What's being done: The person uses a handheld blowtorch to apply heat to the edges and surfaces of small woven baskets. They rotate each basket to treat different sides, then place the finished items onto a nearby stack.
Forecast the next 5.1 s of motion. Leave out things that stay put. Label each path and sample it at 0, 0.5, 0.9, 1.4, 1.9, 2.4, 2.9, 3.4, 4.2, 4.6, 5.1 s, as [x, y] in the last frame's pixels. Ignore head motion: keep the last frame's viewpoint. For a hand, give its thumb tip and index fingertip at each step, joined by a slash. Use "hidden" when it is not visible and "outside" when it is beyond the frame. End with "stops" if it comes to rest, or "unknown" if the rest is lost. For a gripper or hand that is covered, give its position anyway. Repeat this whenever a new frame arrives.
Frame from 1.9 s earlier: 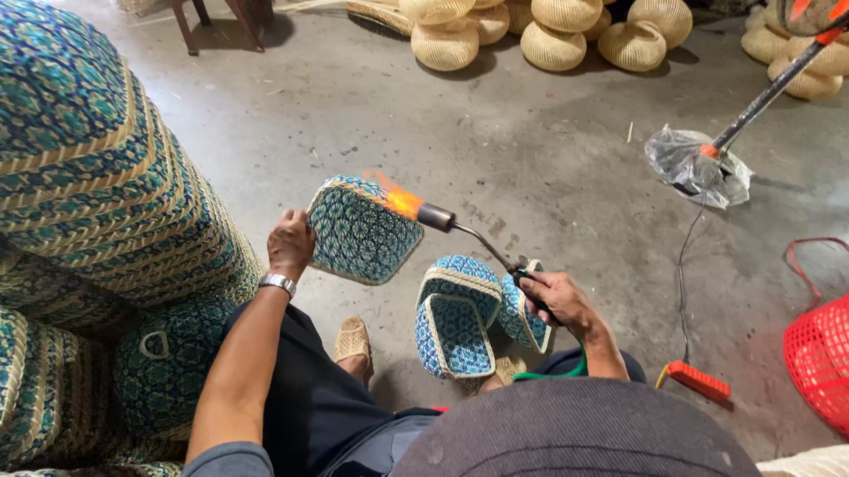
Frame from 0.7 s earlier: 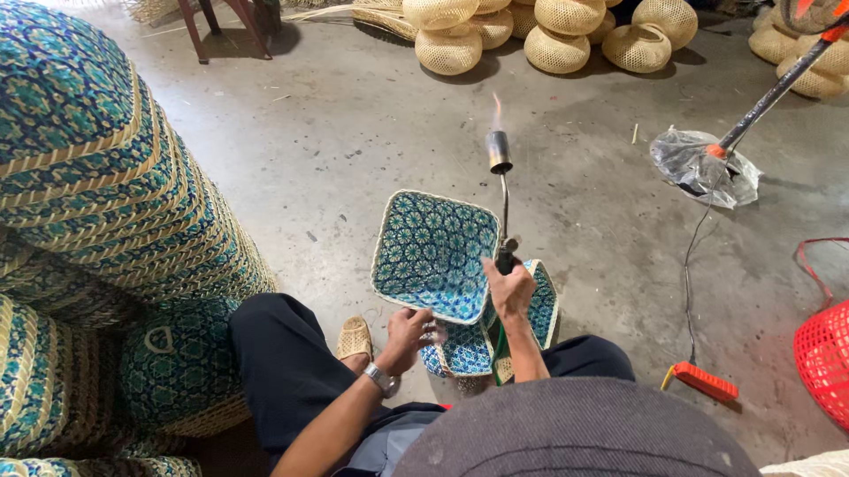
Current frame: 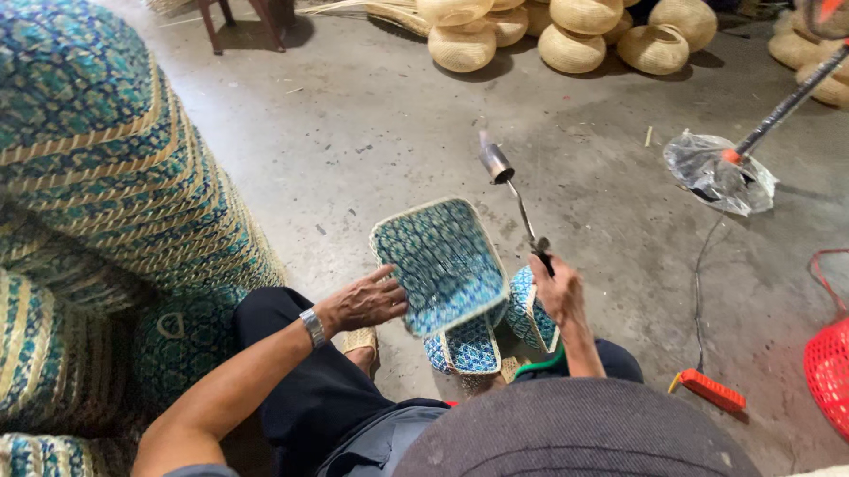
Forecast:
handheld gas blowtorch: [523, 215] [440, 273] [447, 246] [483, 213] [489, 204] [497, 208] [486, 234] [488, 208] [509, 214] [497, 232] [488, 244]
small blue woven basket: [439, 266] [400, 236] [385, 234] [370, 218] [375, 221] [372, 203] [357, 179] [347, 199] [362, 211] [350, 192] [354, 194]
left hand: [395, 307]/[399, 305] [386, 298]/[388, 295] [380, 300]/[383, 295] [354, 283]/[357, 282] [355, 285]/[356, 282] [357, 274]/[364, 270] [359, 252]/[363, 251] [364, 237]/[362, 218] [289, 202]/[310, 201] [291, 216]/[312, 197] [297, 211]/[317, 196]
right hand: [532, 259]/[532, 261] [472, 302]/[473, 299] [471, 279]/[480, 279] [521, 246]/[526, 255] [525, 232]/[531, 248] [536, 233]/[538, 239] [536, 257]/[530, 258] [533, 240]/[525, 243] [560, 253]/[550, 253] [541, 269]/[533, 264] [535, 279]/[526, 275]

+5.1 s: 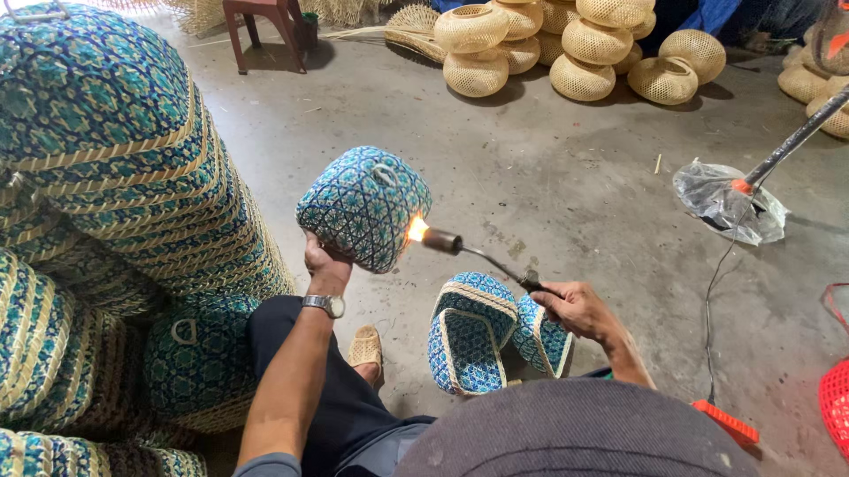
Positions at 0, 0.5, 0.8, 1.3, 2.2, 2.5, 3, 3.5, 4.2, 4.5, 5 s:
handheld gas blowtorch: [494, 261] [500, 241] [492, 254] [489, 222] [471, 275] [475, 266] [510, 239] [484, 267] [482, 260] [536, 210] [496, 211]
small blue woven basket: [363, 209] [376, 217] [374, 213] [398, 237] [366, 212] [375, 211] [372, 216] [363, 190] [334, 192] [268, 229] [159, 353]
left hand: [309, 224]/[328, 211] [317, 203]/[331, 212] [330, 203]/[341, 212] [369, 229]/[381, 230] [326, 222]/[328, 211] [326, 223]/[331, 212] [307, 204]/[317, 194] [316, 205]/[317, 194] [276, 214]/[283, 207] [211, 278]/[221, 263] [121, 419]/[133, 399]
right hand: [539, 296]/[530, 293] [547, 281]/[540, 287] [543, 286]/[533, 282] [533, 257]/[529, 252] [518, 303]/[511, 300] [524, 299]/[515, 297] [559, 278]/[548, 282] [530, 301]/[520, 300] [532, 294]/[522, 291] [567, 257]/[562, 265] [528, 254]/[529, 268]

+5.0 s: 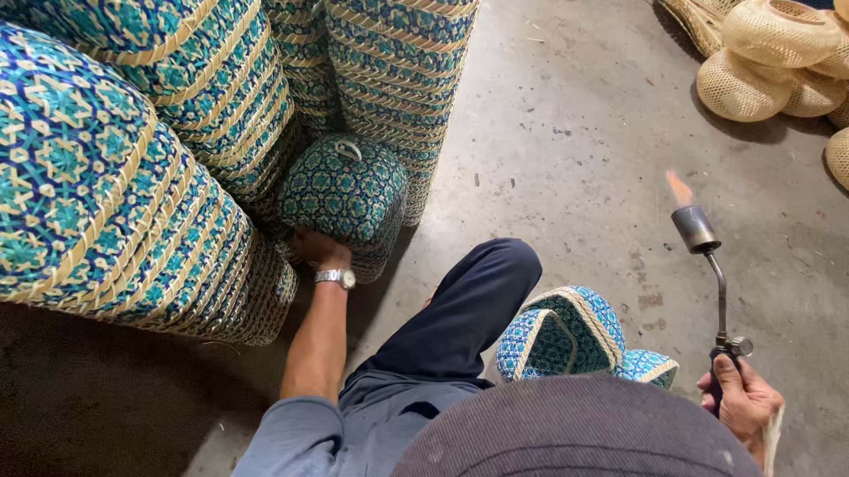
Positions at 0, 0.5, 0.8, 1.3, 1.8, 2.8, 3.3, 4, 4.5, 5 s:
handheld gas blowtorch: [720, 289] [719, 288] [731, 300] [768, 358] [766, 381] [692, 331] [700, 336] [681, 332] [684, 326] [668, 308]
small blue woven basket: [344, 193] [360, 208] stops
small blue woven basket: [536, 346] [536, 346] [536, 346] [536, 346] [504, 359] [535, 205] [553, 179] [563, 164] [562, 178] [558, 209]
left hand: [296, 222]/[307, 213] [347, 195]/[304, 184] [399, 239]/[385, 195] [538, 309]/[547, 284] [480, 386]/[479, 383] [491, 150]/[505, 154] [487, 153]/[519, 153] [489, 151]/[518, 149] [519, 129]/[519, 153] [553, 168]/[538, 187]
right hand: [722, 356]/[707, 368] [719, 357]/[704, 375] [727, 362]/[712, 374] [732, 402]/[712, 417] [721, 423]/[703, 438] [722, 418]/[697, 425] [726, 418]/[700, 409] [701, 409]/[682, 419] [708, 401]/[688, 407] [701, 377]/[682, 379]

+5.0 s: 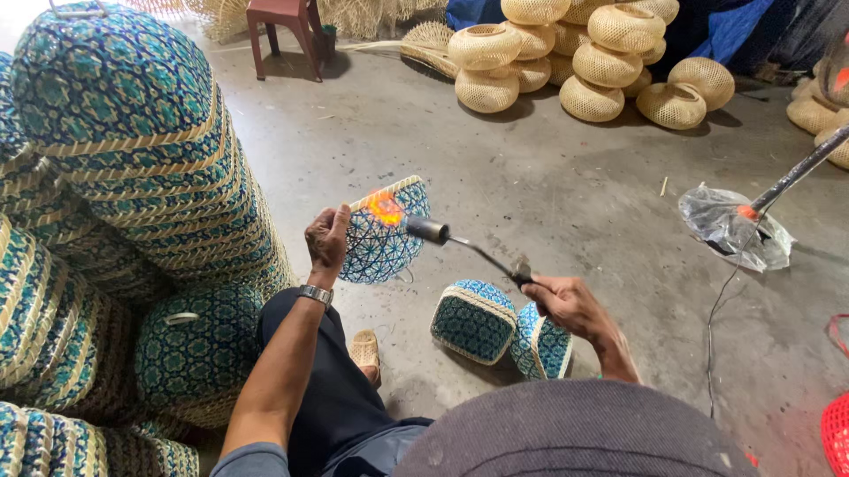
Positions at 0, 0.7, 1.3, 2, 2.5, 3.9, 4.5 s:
handheld gas blowtorch: [483, 253] [502, 252] [499, 260] [473, 277] [497, 278] [522, 230] [511, 237]
small blue woven basket: [382, 231] [391, 237] [393, 239] [390, 227] [377, 219] [397, 202] [405, 212]
left hand: [342, 206]/[344, 226] [345, 229]/[355, 222] [346, 234]/[356, 226] [349, 236]/[352, 233] [319, 240]/[329, 224] [402, 277]/[404, 276] [420, 283]/[423, 279]
right hand: [529, 285]/[524, 294] [540, 289]/[534, 289] [538, 292]/[534, 294] [519, 310]/[514, 308] [540, 314]/[537, 327] [553, 264]/[555, 258] [543, 269]/[546, 273]

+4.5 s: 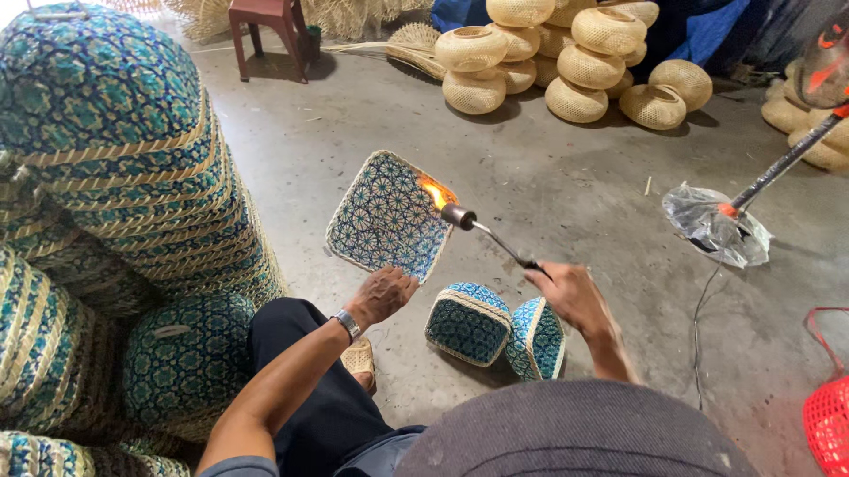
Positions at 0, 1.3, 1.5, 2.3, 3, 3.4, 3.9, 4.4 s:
handheld gas blowtorch: [496, 240] [489, 247] [488, 248] [422, 289] [465, 269] [479, 277] [437, 286] [455, 286]
small blue woven basket: [390, 217] [447, 331] [441, 330] [402, 286] [398, 275] [393, 267] [419, 251] [399, 240]
left hand: [407, 288]/[409, 284] [411, 301]/[415, 289] [394, 312]/[400, 312] [374, 304]/[364, 285] [361, 295]/[352, 273] [357, 289]/[351, 268] [395, 290]/[387, 277] [389, 284]/[376, 272]
right hand: [529, 271]/[531, 274] [499, 301]/[511, 298] [504, 296]/[511, 295] [457, 328]/[464, 326] [498, 307]/[497, 304] [504, 304]/[512, 308] [464, 309]/[472, 311] [479, 316]/[485, 317]

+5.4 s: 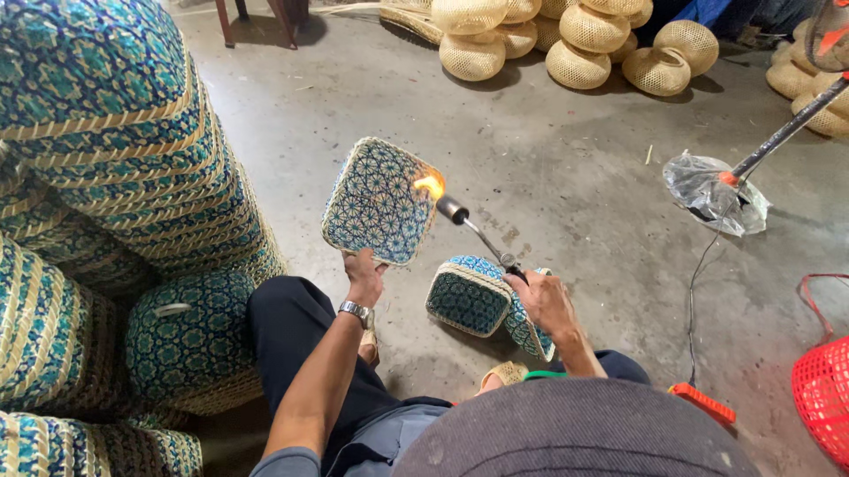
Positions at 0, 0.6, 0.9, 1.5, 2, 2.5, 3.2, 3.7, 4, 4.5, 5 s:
handheld gas blowtorch: [484, 240] [498, 241] [497, 232] [485, 232] [443, 235] [521, 255] [487, 234] [494, 243] [480, 244] [527, 213] [492, 213]
small blue woven basket: [382, 200] [382, 202] [388, 214] [397, 212] [424, 233] [383, 223] [382, 204] [363, 182] [353, 183] [248, 220] [160, 311]
left hand: [371, 250]/[354, 235] [345, 221]/[348, 214] [345, 214]/[346, 213] [355, 215]/[353, 213] [376, 224]/[375, 221] [341, 185]/[339, 182] [366, 198]/[368, 176] [304, 198]/[307, 180] [313, 208]/[308, 192] [188, 279]/[178, 256] [89, 376]/[81, 347]
right hand: [507, 278]/[518, 282] [525, 271]/[534, 285] [522, 262]/[530, 285] [512, 262]/[520, 269] [474, 268]/[478, 268] [562, 300]/[554, 312] [523, 274]/[528, 299] [529, 278]/[539, 306] [519, 283]/[521, 306] [541, 261]/[537, 270] [513, 263]/[519, 284]

